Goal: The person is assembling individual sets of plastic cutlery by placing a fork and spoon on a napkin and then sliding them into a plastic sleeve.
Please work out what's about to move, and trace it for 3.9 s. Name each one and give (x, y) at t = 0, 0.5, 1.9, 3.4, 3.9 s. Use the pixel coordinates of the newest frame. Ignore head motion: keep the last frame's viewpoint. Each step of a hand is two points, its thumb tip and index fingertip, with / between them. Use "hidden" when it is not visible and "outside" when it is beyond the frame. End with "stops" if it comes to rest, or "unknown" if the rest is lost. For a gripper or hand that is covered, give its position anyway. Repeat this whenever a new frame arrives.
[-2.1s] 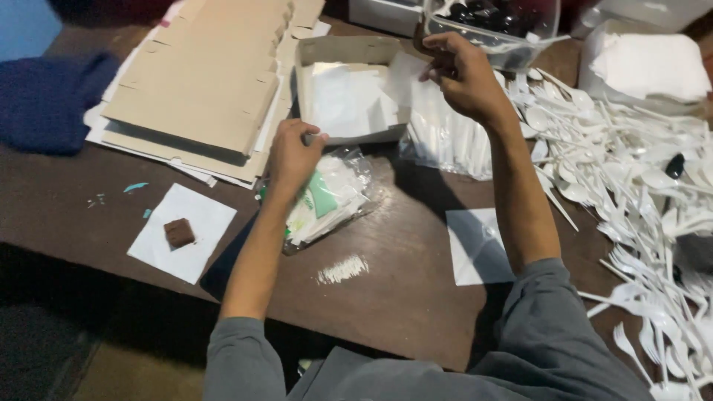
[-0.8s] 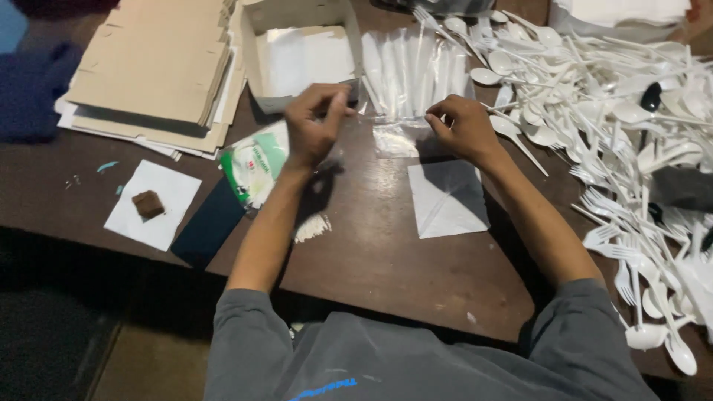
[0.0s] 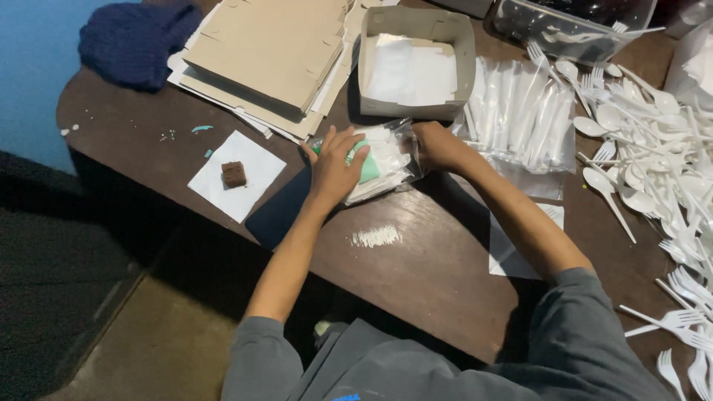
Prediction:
white paper napkin: (519, 242) (519, 242) (520, 237) (531, 251) (531, 253)
paper-wrapped toothpick: hidden (486, 143) (633, 295) stops
left hand: (367, 149)/(365, 138) (369, 147)/(365, 136) (512, 218)/(503, 206) (530, 249)/(562, 234) (541, 250)/(565, 235)
right hand: (405, 153)/(409, 148) (483, 135)/(483, 134) (545, 236)/(546, 231) (562, 232)/(561, 228) (548, 225)/(552, 208)

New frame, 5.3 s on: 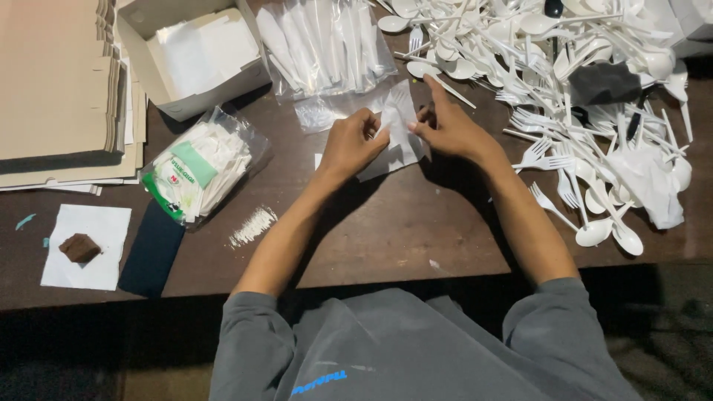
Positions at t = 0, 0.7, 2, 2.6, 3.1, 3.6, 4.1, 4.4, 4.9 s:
white paper napkin: (396, 136) (384, 116) (378, 116) (376, 113) (381, 104) (389, 105) (395, 101) (398, 110) (408, 113)
left hand: (391, 132)/(375, 133) (373, 120)/(365, 118) (377, 129)/(365, 99) (379, 123)/(362, 98) (378, 119)/(365, 102) (386, 129)/(374, 103) (384, 136)/(384, 123) (379, 142)/(382, 124) (375, 141)/(379, 135)
right hand: (410, 131)/(426, 79) (400, 117)/(403, 73) (373, 114)/(401, 66) (386, 111)/(401, 78) (376, 114)/(402, 84) (388, 110)/(405, 87) (388, 111)/(422, 62) (397, 119)/(391, 95) (425, 112)/(419, 98)

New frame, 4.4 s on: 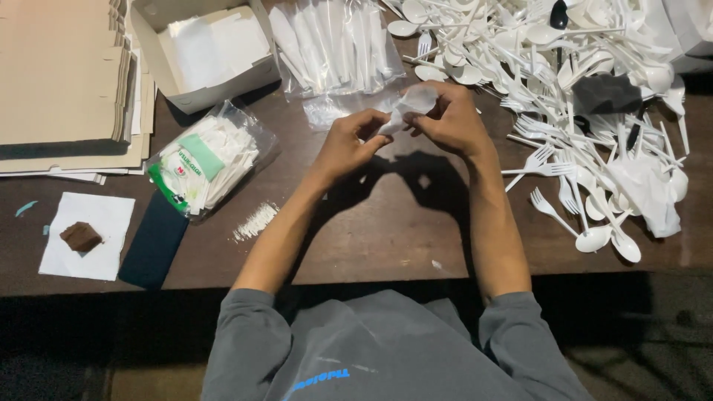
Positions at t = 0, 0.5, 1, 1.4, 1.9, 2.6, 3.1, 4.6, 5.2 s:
clear plastic sleeve: (340, 108) (340, 108) (340, 108) (378, 80) (386, 62) (257, 40) (265, 37) (334, 87) (334, 114)
white paper napkin: (408, 108) (417, 111) (447, 94) (441, 98) (427, 66) (331, 60) (339, 52) (362, 58) (351, 95)
left hand: (388, 139)/(391, 121) (383, 139)/(387, 133) (326, 117)/(292, 96) (327, 112)/(323, 110) (350, 66)/(339, 47) (309, 42)/outside (322, 44)/(316, 36) (364, 73)/(364, 67) (367, 71)/(364, 57)
right hand: (407, 116)/(402, 93) (434, 111)/(429, 97) (462, 98)/(465, 86) (455, 103)/(461, 91) (445, 73)/(452, 56) (345, 59)/(345, 43) (362, 57)/(361, 40) (371, 58)/(367, 45) (362, 68)/(368, 54)

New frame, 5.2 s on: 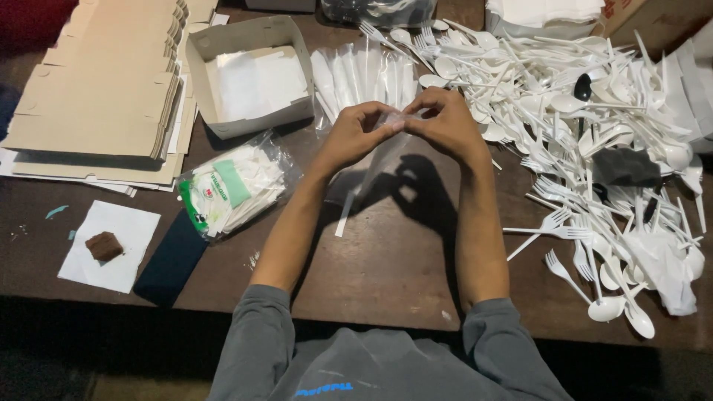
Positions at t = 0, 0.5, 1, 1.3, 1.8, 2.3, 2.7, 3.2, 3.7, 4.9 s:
clear plastic sleeve: (370, 173) (384, 170) (435, 193) (427, 210) (425, 215) (425, 215) (425, 215) (425, 215) (426, 211) (429, 151)
white paper napkin: (384, 150) (398, 150) (438, 182) (429, 200) (427, 210) (427, 210) (427, 210) (427, 210) (431, 202) (436, 146)
paper-wrapped toothpick: (344, 215) (344, 215) (344, 215) (344, 215) (344, 215) (332, 230) (320, 226) (420, 158) (457, 134) (455, 103)
left hand: (401, 128)/(399, 115) (398, 103)/(397, 100) (427, 148)/(425, 152) (406, 165)/(402, 164) (357, 208)/(341, 198) (347, 206)/(326, 195) (347, 199)/(338, 196) (417, 139)/(412, 142) (421, 162)/(422, 160) (434, 115)/(438, 114)
right hand: (396, 124)/(402, 112) (412, 124)/(416, 104) (453, 141)/(452, 131) (440, 166)/(438, 160) (426, 142)/(424, 133) (365, 184)/(359, 175) (379, 177)/(375, 169) (415, 152)/(411, 136) (458, 123)/(460, 113) (450, 96)/(451, 92)

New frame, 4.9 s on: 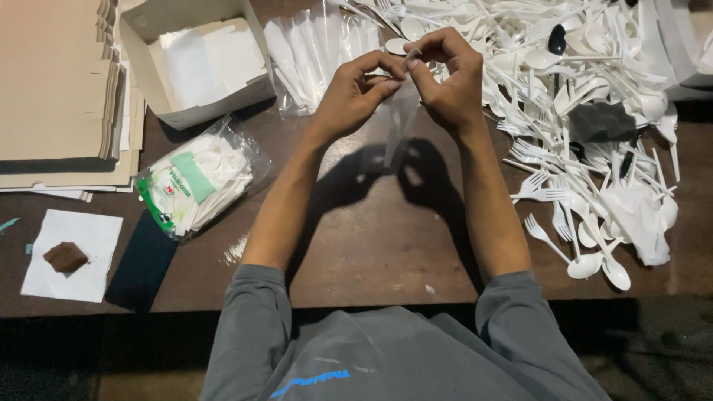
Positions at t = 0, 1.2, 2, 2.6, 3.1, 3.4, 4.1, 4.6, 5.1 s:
clear plastic sleeve: (396, 123) (354, 99) (322, 70) (295, 42) (282, 38) (282, 38) hidden hidden hidden
white paper napkin: (399, 117) (352, 94) (319, 64) (294, 39) (281, 36) (281, 36) hidden hidden hidden
white paper napkin: hidden hidden hidden hidden hidden hidden (209, 56) (199, 55) (194, 50)
left hand: (398, 81)/(402, 81) (324, 45)/(324, 46) (245, 63)/(244, 54) (218, 96)/(220, 90) (210, 95)/(213, 86) (180, 106)/(179, 96) (190, 122)/(195, 117) (184, 121)/(190, 115) (181, 118)/(192, 115)
right hand: (413, 59)/(413, 55) (348, 141)/(377, 108) (333, 95)/(330, 88) (299, 84)/(309, 80) (288, 81)/(299, 61) (244, 61)/(249, 62) (222, 81)/(218, 29) (221, 58)/(211, 14) (210, 30)/outside

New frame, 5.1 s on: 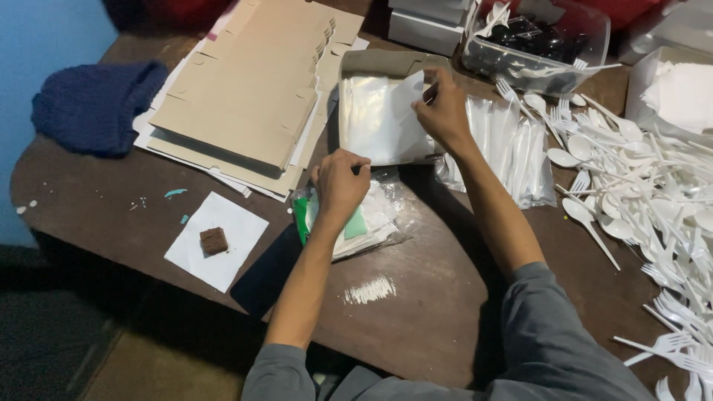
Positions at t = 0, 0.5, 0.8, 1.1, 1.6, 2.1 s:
white paper napkin: (401, 117) (475, 81) (563, 130) (613, 224) (539, 277) (534, 276)
left hand: (363, 167)/(370, 166) (370, 162)/(374, 154) (404, 148)/(409, 141) (551, 202)/(531, 175) (506, 259)/(507, 255) (455, 166)/(458, 162)
right hand: (416, 103)/(423, 73) (498, 63)/(525, 18) (590, 113)/(650, 67) (652, 224)/outside (556, 284)/(586, 250) (551, 229)/(567, 206)

